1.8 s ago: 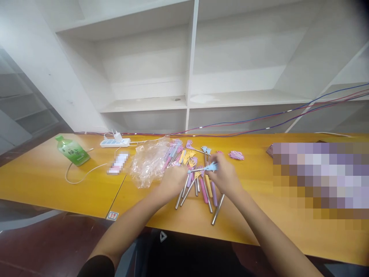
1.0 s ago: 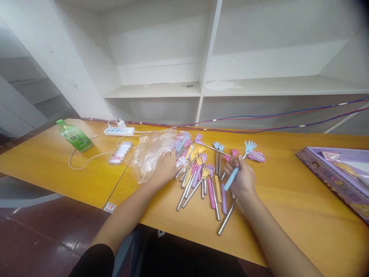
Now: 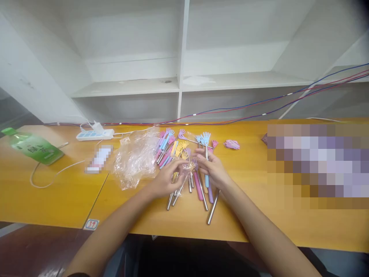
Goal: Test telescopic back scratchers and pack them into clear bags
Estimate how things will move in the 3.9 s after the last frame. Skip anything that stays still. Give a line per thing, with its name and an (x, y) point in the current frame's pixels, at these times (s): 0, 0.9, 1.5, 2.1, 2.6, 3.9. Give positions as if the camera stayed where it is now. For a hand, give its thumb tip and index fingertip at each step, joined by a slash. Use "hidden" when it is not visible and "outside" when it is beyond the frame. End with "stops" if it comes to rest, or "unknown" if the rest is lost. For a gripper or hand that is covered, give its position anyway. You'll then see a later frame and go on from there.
blue back scratcher with blue grip: (206, 160) (210, 157) (215, 155) (205, 156) (193, 171) (206, 163)
clear plastic packaging bag: (191, 158) (199, 158) (206, 147) (189, 154) (170, 190) (149, 169)
left hand: (183, 177)/(190, 165) (197, 190)/(200, 187) (135, 152)/(144, 154) (157, 157)/(163, 154) (171, 156)/(169, 151) (189, 179)/(184, 152)
right hand: (196, 155)/(195, 152) (203, 153)/(204, 150) (208, 151)/(210, 148) (192, 163)/(192, 160) (187, 174)/(183, 181) (192, 161)/(198, 164)

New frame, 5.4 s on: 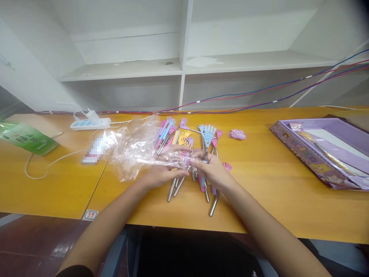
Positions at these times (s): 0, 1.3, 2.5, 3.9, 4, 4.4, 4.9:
blue back scratcher with blue grip: (205, 155) (200, 163) (197, 168) (187, 163) (175, 152) (173, 149) (165, 152)
clear plastic packaging bag: (147, 152) (154, 148) (157, 145) (147, 136) (137, 134) (150, 144) (159, 151)
right hand: (189, 160)/(190, 160) (196, 162)/(206, 176) (196, 166)/(200, 181) (188, 168)/(182, 156) (190, 166)/(187, 156) (194, 159)/(196, 156) (192, 165)/(186, 164)

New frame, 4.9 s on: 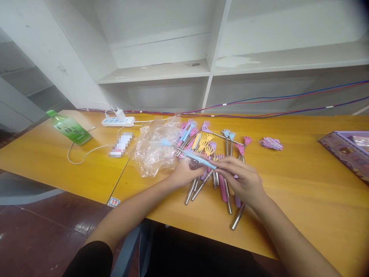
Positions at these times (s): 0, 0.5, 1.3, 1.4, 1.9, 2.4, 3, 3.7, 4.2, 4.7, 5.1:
blue back scratcher with blue grip: (187, 153) (189, 149) (191, 149) (191, 149) (194, 151) (195, 149) (195, 147) (200, 148) (197, 163) (197, 175) (187, 199)
clear plastic packaging bag: (182, 152) (184, 144) (191, 147) (191, 148) (193, 149) (193, 145) (192, 142) (197, 144) (196, 160) (196, 172) (188, 197)
left hand: (214, 171)/(209, 163) (210, 184)/(213, 171) (197, 152)/(195, 149) (198, 152)/(195, 149) (206, 160)/(201, 151) (209, 164)/(204, 152) (214, 174)/(208, 161) (213, 175)/(207, 171) (202, 155)/(200, 153) (191, 144)/(192, 143) (207, 159)/(203, 166)
right hand: (216, 170)/(209, 168) (208, 174)/(212, 171) (213, 171)/(206, 165) (209, 174)/(204, 171) (208, 175)/(207, 176) (206, 170)/(209, 173) (208, 169)/(214, 172) (208, 170)/(210, 171) (203, 191)/(209, 188) (204, 207)/(211, 203) (217, 167)/(216, 160)

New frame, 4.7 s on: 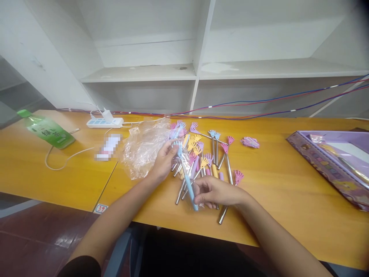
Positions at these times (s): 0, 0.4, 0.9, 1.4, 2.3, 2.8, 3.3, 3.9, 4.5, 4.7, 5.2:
blue back scratcher with blue grip: (186, 175) (177, 199) (180, 203) (182, 206) (181, 210) (185, 207) (186, 208) (188, 208) (189, 208) (189, 208) (188, 211)
clear plastic packaging bag: (186, 172) (179, 197) (181, 200) (183, 203) (182, 207) (186, 203) (187, 204) (188, 205) stops
small pink label card: hidden hidden hidden hidden hidden (254, 139) (264, 134) (204, 155) (201, 159) (201, 160) (199, 163)
left hand: (180, 145)/(181, 144) (195, 159)/(192, 166) (196, 166)/(195, 172) (196, 168)/(188, 177) (195, 163)/(201, 159) (194, 160)/(200, 155) (189, 156)/(199, 155) (182, 152)/(198, 155) (182, 153)/(200, 154) (183, 154)/(201, 154) (185, 156)/(203, 156)
right hand: (194, 205)/(200, 201) (204, 166)/(203, 159) (200, 168)/(196, 164) (201, 165)/(201, 169) (256, 135)/(259, 137) (254, 141)/(260, 141) (263, 131)/(264, 136) (209, 156)/(212, 156) (208, 159)/(206, 156) (208, 160)/(206, 157) (207, 162)/(204, 160)

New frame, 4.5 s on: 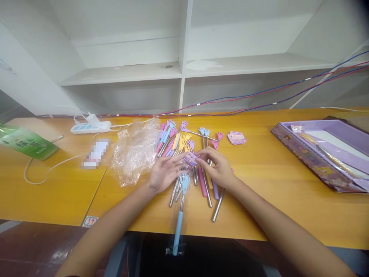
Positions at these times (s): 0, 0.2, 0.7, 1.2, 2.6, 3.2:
blue back scratcher with blue grip: (181, 211) (181, 211) (180, 214) (180, 213) (186, 208) (188, 215)
clear plastic packaging bag: (181, 208) (181, 208) (181, 210) (181, 208) (186, 205) (188, 211)
small pink label card: (191, 159) (191, 160) (189, 163) (188, 167) (187, 164) (190, 167)
left hand: (171, 155)/(189, 154) (172, 156)/(190, 154) (175, 158)/(193, 156) (175, 158)/(192, 154) (185, 163)/(188, 160) (190, 169)/(183, 169)
right hand: (197, 159)/(195, 156) (198, 159)/(196, 156) (197, 162)/(194, 160) (197, 165)/(191, 161) (196, 167)/(194, 172) (186, 171)/(190, 173)

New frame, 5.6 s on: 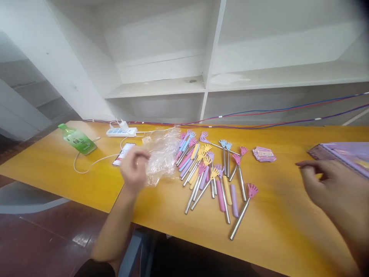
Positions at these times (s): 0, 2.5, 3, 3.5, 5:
pink back scratcher with bare metal shaft: (243, 212) (243, 212) (243, 212) (243, 212) (268, 200)
left hand: (144, 156)/(148, 156) (136, 153)/(127, 147) (138, 149)/(131, 144) (138, 145)/(131, 140) (200, 189)/(205, 193)

